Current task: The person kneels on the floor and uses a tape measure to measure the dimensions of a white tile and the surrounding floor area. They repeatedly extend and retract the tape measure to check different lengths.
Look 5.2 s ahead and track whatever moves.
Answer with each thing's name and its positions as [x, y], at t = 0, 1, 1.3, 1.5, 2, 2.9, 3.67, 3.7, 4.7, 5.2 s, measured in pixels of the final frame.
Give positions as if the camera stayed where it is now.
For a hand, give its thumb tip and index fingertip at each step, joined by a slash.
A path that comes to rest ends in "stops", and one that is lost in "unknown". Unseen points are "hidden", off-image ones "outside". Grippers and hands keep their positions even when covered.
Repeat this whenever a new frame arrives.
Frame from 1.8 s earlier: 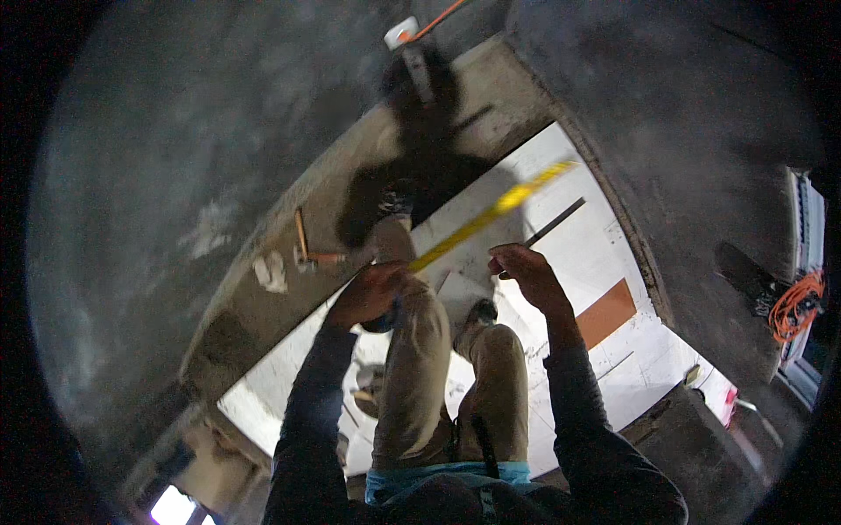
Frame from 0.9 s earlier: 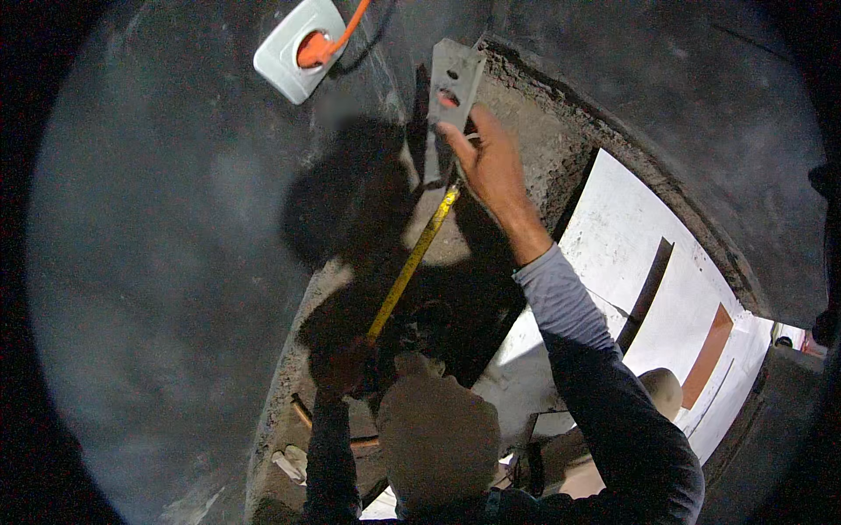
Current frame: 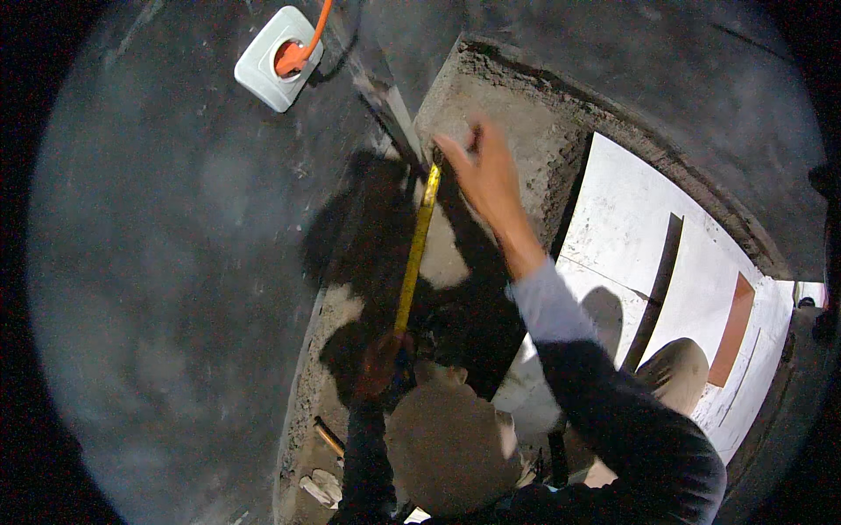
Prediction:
blue tape measure with yellow blade: [411, 273] [460, 195] [480, 188] [476, 212] [464, 217] [435, 155] [426, 148] stops
silver spirit level: [398, 121] [430, 238] [396, 149] [381, 119] [389, 110] [378, 111] [370, 119] [370, 120] [360, 123] [355, 126]
left hand: [406, 346]/[411, 338] [425, 247]/[417, 230] [415, 157]/[386, 150] [414, 126]/[377, 120] [407, 112]/[371, 96] [408, 118]/[391, 132] [406, 121]/[390, 133] [406, 121]/[390, 133] [400, 124]/[389, 130] [396, 127]/[384, 136]
right hand: [433, 154]/[460, 139] [444, 239]/[427, 233] [457, 221]/[442, 235] [464, 242]/[452, 258] [456, 263]/[447, 270] [416, 176]/[408, 189] [408, 178]/[397, 189] [408, 178]/[397, 189] [405, 183]/[397, 182] [405, 180]/[398, 191]

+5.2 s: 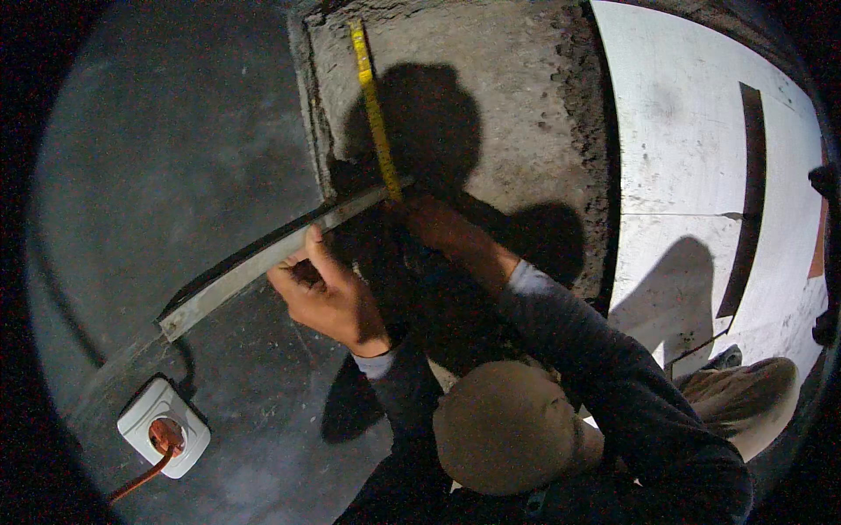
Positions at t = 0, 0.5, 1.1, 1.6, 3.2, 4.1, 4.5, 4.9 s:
blue tape measure with yellow blade: [381, 144] [442, 204] [734, 237] [793, 227] [754, 218] [734, 123] [731, 178] [726, 223]
silver spirit level: [273, 256] [278, 239] [362, 242] [408, 195] [488, 212] stops
left hand: [307, 234]/[307, 247] [258, 258]/[232, 279] [350, 224]/[298, 221] [408, 146]/[362, 139] [764, 263]/[743, 267] [744, 148]/[727, 135] [742, 210]/[728, 188] [740, 262]/[723, 235]
right hand: [387, 210]/[391, 216] [444, 261]/[447, 264] [737, 275]/[738, 279] [783, 258]/[772, 276] [741, 279]/[718, 285] [772, 283]/[763, 276] [792, 292]/[781, 282] [820, 239]/[810, 229]

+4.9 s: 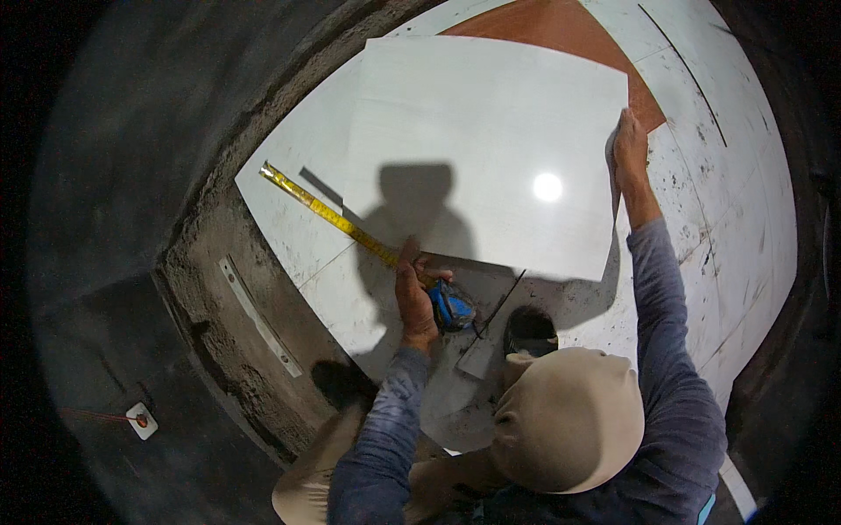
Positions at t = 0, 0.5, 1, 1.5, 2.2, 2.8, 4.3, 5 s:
blue tape measure with yellow blade: [368, 241] [393, 227] [414, 220] [428, 214] [435, 210] [445, 233] [453, 237] [455, 242]
large white tile: [486, 151] [473, 132] [471, 128] [477, 135] [471, 133] [481, 135] stops
left hand: [397, 262]/[413, 240] [429, 253]/[442, 229] [446, 243]/[458, 225] [453, 237]/[466, 218] [457, 233]/[471, 217] [476, 264]/[494, 254] [392, 268]/[391, 275] [372, 272]/[376, 275]
right hand: [627, 110]/[615, 112] [589, 52]/[585, 63] [583, 40]/[588, 52] [580, 46]/[581, 40] [581, 52]/[583, 45] [512, 281]/[506, 252] [587, 196]/[571, 191] [582, 207]/[571, 205]

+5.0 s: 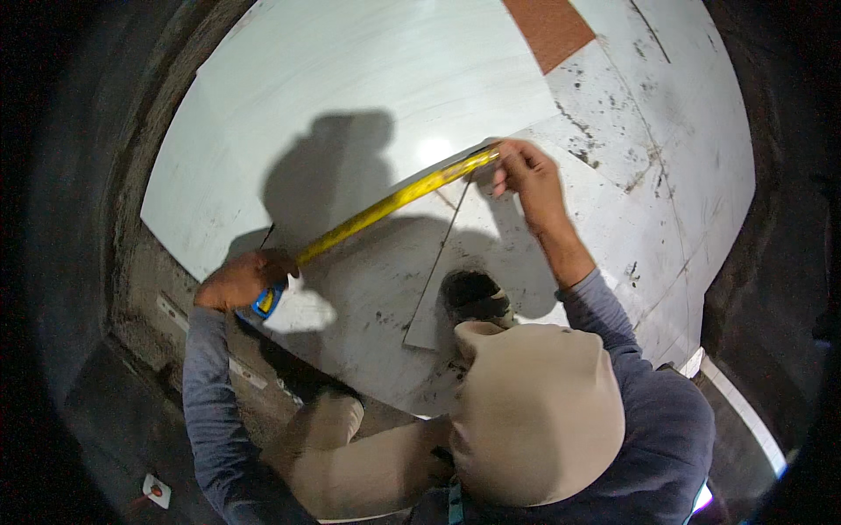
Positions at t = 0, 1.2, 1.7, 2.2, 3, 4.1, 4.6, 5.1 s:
blue tape measure with yellow blade: [361, 220] [335, 206] stops
small tile offcut: [497, 152] [505, 119] [507, 113] stops
left hand: [286, 274]/[293, 274] [289, 244]/[297, 248] [288, 238]/[289, 248] stops
right hand: [503, 149]/[490, 148] [507, 103]/[507, 109] stops

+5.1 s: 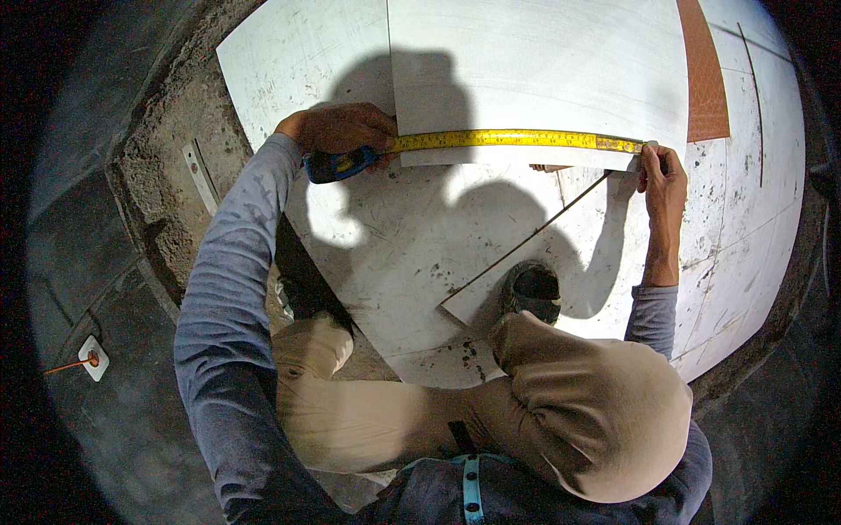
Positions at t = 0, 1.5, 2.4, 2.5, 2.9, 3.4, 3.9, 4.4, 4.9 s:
blue tape measure with yellow blade: [467, 138] [473, 91] [475, 138] [474, 139] [480, 137] [499, 138] [480, 140] [468, 141] [476, 140]
small tile offcut: [645, 152] [652, 180] [646, 166] [645, 165] [643, 156] [640, 154] [641, 152] stops
left hand: [389, 146]/[385, 156] [365, 119]/[358, 135] [375, 144]/[365, 159] [375, 144]/[365, 159] [381, 140]/[367, 158] [375, 142]/[366, 156] [378, 155]/[374, 159] [387, 149]/[383, 145] [368, 162]/[364, 161]
right hand: [649, 144]/[642, 152] [658, 192]/[656, 187] [660, 167]/[653, 159] [657, 166]/[649, 160] [653, 158]/[646, 154] [645, 158]/[641, 151] [642, 164]/[641, 143] [646, 163]/[645, 144] [658, 158]/[653, 145]

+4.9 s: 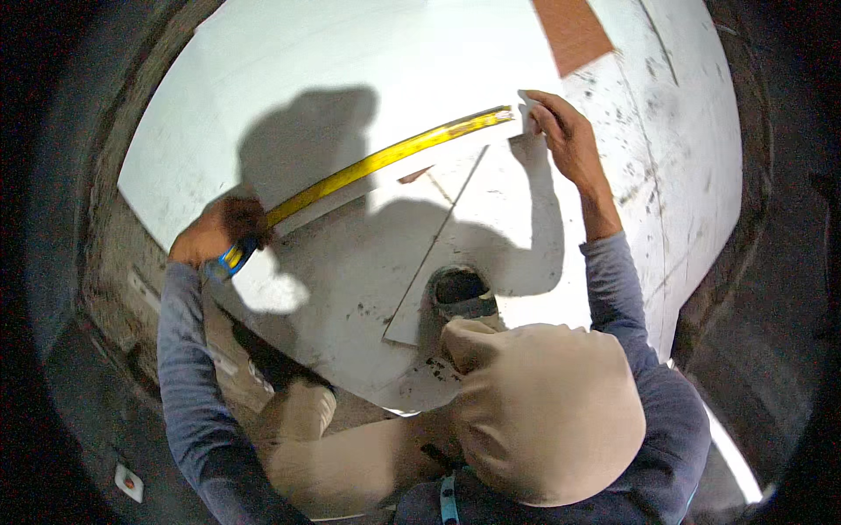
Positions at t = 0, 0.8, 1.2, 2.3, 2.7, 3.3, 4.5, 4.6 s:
blue tape measure with yellow blade: [352, 173] [347, 178] [338, 185] [342, 188] stops
small tile offcut: [526, 112] [510, 124] [526, 118] [527, 118] [527, 118] [526, 118] [531, 123] [532, 124]
left hand: [263, 235]/[262, 235] [263, 224]/[261, 233] [275, 228]/[275, 219] [283, 231]/[287, 231] [282, 232]/[285, 230] [281, 224]/[283, 232] [280, 236]/[282, 233] [277, 236]/[279, 231]
right hand: [538, 110]/[530, 98] [515, 122]/[513, 119] [523, 116]/[524, 123] [523, 113]/[526, 122] [524, 112]/[525, 123] [524, 113]/[525, 123] [526, 118]/[530, 131] [525, 118]/[529, 131]

